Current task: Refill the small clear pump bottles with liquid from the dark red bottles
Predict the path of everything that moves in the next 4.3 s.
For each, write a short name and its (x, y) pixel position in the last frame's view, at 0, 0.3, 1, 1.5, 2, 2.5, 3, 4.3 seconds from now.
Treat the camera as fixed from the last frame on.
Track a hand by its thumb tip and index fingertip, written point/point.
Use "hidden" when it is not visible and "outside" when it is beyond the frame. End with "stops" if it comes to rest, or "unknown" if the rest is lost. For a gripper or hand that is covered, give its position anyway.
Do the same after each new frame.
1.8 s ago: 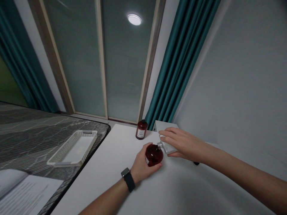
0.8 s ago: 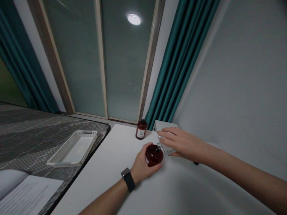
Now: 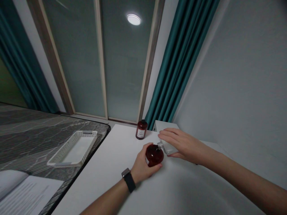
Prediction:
uncapped dark red bottle: (154, 155) (155, 156) (158, 162) (158, 157) stops
small clear square bottle: (168, 146) (169, 147) (170, 146) (172, 148) (172, 149) (172, 150) (176, 149) (165, 131)
left hand: (159, 165)/(153, 144) (160, 166)/(154, 145) (163, 173)/(160, 152) (162, 166)/(158, 147) (152, 151)/(151, 142) (151, 150)/(153, 146) (149, 149)/(151, 144) (162, 136)/(162, 123)
right hand: (168, 156)/(156, 137) (167, 155)/(158, 136) (168, 148)/(172, 144) (171, 150)/(175, 145) (170, 151)/(175, 146) (169, 153)/(174, 148) (173, 152)/(180, 147) (167, 137)/(169, 122)

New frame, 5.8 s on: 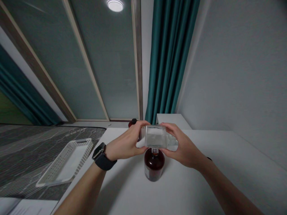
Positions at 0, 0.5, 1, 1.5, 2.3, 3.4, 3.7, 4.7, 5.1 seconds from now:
left hand: (148, 147)/(152, 126) (148, 146)/(152, 126) (147, 146)/(152, 127) (146, 145)/(152, 126) (146, 145)/(152, 128) (145, 146)/(152, 129) (147, 146)/(152, 130) (145, 147)/(151, 135) (144, 146)/(151, 136)
right hand: (161, 147)/(160, 124) (162, 147)/(159, 125) (162, 147)/(160, 125) (162, 147)/(160, 125) (162, 146)/(162, 126) (162, 147)/(162, 128) (162, 148)/(162, 129) (163, 149)/(163, 134) (164, 150)/(164, 137)

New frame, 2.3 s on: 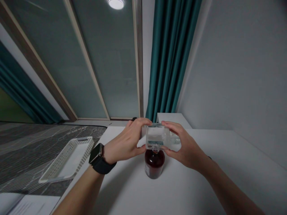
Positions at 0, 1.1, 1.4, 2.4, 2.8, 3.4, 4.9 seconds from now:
small clear square bottle: (157, 137) (156, 139) (156, 140) (156, 142) (157, 142) (156, 138) (138, 145)
left hand: (147, 144)/(153, 127) (146, 145)/(152, 129) (147, 146)/(152, 130) (146, 146)/(152, 134) (145, 145)/(152, 136) (146, 145)/(153, 125) (134, 145)/(134, 138)
right hand: (163, 145)/(163, 125) (163, 147)/(163, 127) (163, 147)/(163, 128) (164, 149)/(164, 133) (165, 149)/(165, 137) (163, 146)/(163, 124) (156, 173)/(159, 144)

